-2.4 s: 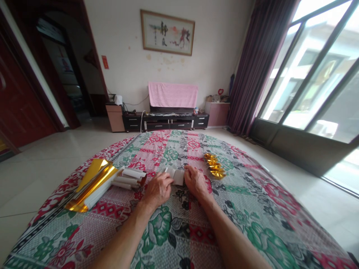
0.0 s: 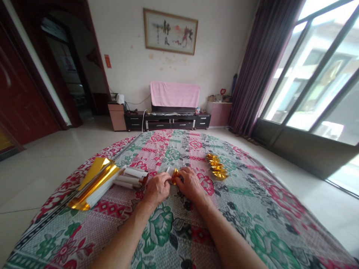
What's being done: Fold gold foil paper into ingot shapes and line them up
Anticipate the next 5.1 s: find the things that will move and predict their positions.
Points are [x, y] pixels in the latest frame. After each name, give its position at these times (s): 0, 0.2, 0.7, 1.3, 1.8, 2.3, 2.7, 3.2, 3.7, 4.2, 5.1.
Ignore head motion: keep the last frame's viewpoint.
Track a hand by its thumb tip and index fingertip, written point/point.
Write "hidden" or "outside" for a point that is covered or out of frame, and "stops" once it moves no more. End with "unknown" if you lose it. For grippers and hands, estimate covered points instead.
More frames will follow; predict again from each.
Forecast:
left hand: [166, 181]/[173, 179] [166, 180]/[173, 172] [171, 179]/[173, 180] [171, 177]/[171, 178] [170, 179]/[173, 180] [169, 177]/[174, 179] [166, 178]/[167, 177] [167, 177]/[169, 177] [169, 180]/[171, 182] [169, 180]/[170, 184] [166, 177]/[167, 181]
right hand: [178, 177]/[177, 178] [177, 177]/[176, 177] [177, 177]/[176, 177] [179, 177]/[177, 173] [179, 177]/[177, 171] [182, 177]/[180, 171] [181, 177]/[179, 172] [180, 177]/[177, 178] [180, 177]/[176, 178] [181, 177]/[178, 178] [181, 174]/[179, 177]

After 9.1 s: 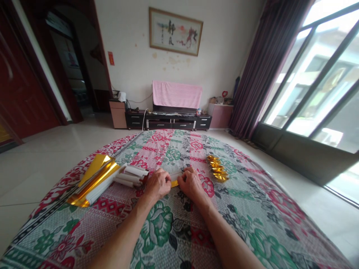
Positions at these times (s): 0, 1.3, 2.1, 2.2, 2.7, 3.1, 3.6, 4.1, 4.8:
small gold foil sheet with white backing: [174, 181] [172, 182] [173, 180] [173, 180] [177, 179] [177, 180] [177, 179] [179, 172] [183, 170]
left hand: [167, 181]/[169, 182] [165, 181]/[169, 181] [165, 181]/[168, 180] [165, 180]/[168, 180] [167, 181]/[170, 181] [167, 183]/[174, 181] [168, 182]/[174, 181] [169, 181]/[177, 174] [176, 176]/[183, 178]
right hand: [181, 177]/[182, 180] [178, 178]/[176, 177] [171, 180]/[176, 177] [172, 181]/[175, 177] [187, 177]/[188, 183] [186, 178]/[185, 180] [185, 175]/[183, 175] [188, 169]/[184, 165] [189, 166]/[185, 163]

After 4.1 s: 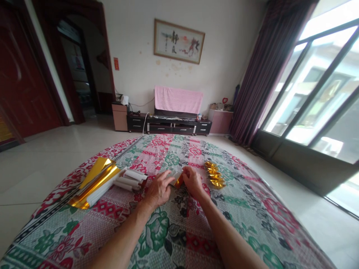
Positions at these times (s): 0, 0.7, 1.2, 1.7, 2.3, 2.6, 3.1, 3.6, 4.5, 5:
left hand: [167, 186]/[175, 179] [174, 181]/[180, 183] stops
right hand: [185, 175]/[182, 171] [187, 172]/[183, 169] [188, 182]/[183, 183] [186, 182]/[183, 181] [187, 186]/[181, 184] [187, 185]/[181, 184] [187, 185]/[181, 185] [185, 184]/[181, 183] [184, 180]/[182, 183] [184, 180]/[183, 183]

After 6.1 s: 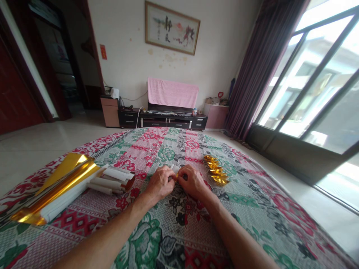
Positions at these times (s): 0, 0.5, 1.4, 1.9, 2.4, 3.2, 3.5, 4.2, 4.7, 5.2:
left hand: [171, 179]/[175, 181] [171, 179]/[175, 180] [171, 179]/[174, 180] [171, 179]/[177, 179] [169, 176]/[170, 179] [167, 174]/[173, 175] [165, 174]/[174, 170] [166, 177]/[178, 177] [165, 178]/[179, 173] [168, 179]/[178, 176]
right hand: [180, 177]/[179, 179] [179, 178]/[177, 178] [179, 178]/[178, 176] [184, 174]/[178, 174] [182, 174]/[179, 176] [181, 180]/[174, 178] [180, 178]/[174, 176] [183, 171]/[177, 166] [185, 171]/[181, 164] [184, 173]/[180, 168]

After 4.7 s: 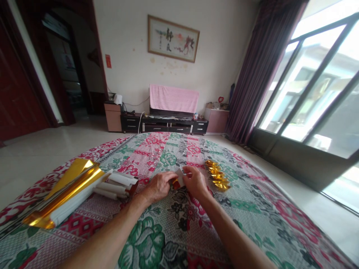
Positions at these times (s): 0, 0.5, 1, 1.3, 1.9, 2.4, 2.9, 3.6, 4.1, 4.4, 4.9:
left hand: [167, 184]/[180, 178] [170, 185]/[180, 182] [173, 185]/[180, 188] [173, 185]/[179, 186] [171, 184]/[179, 180] [170, 183]/[179, 181] [172, 186]/[177, 187] [175, 184]/[178, 186] [175, 182]/[176, 186] stops
right hand: [187, 177]/[182, 169] [186, 178]/[182, 173] [185, 181]/[180, 177] [183, 183]/[179, 183] [181, 188]/[175, 190] [181, 188]/[180, 192] [183, 187]/[180, 189] [187, 189]/[179, 191] stops

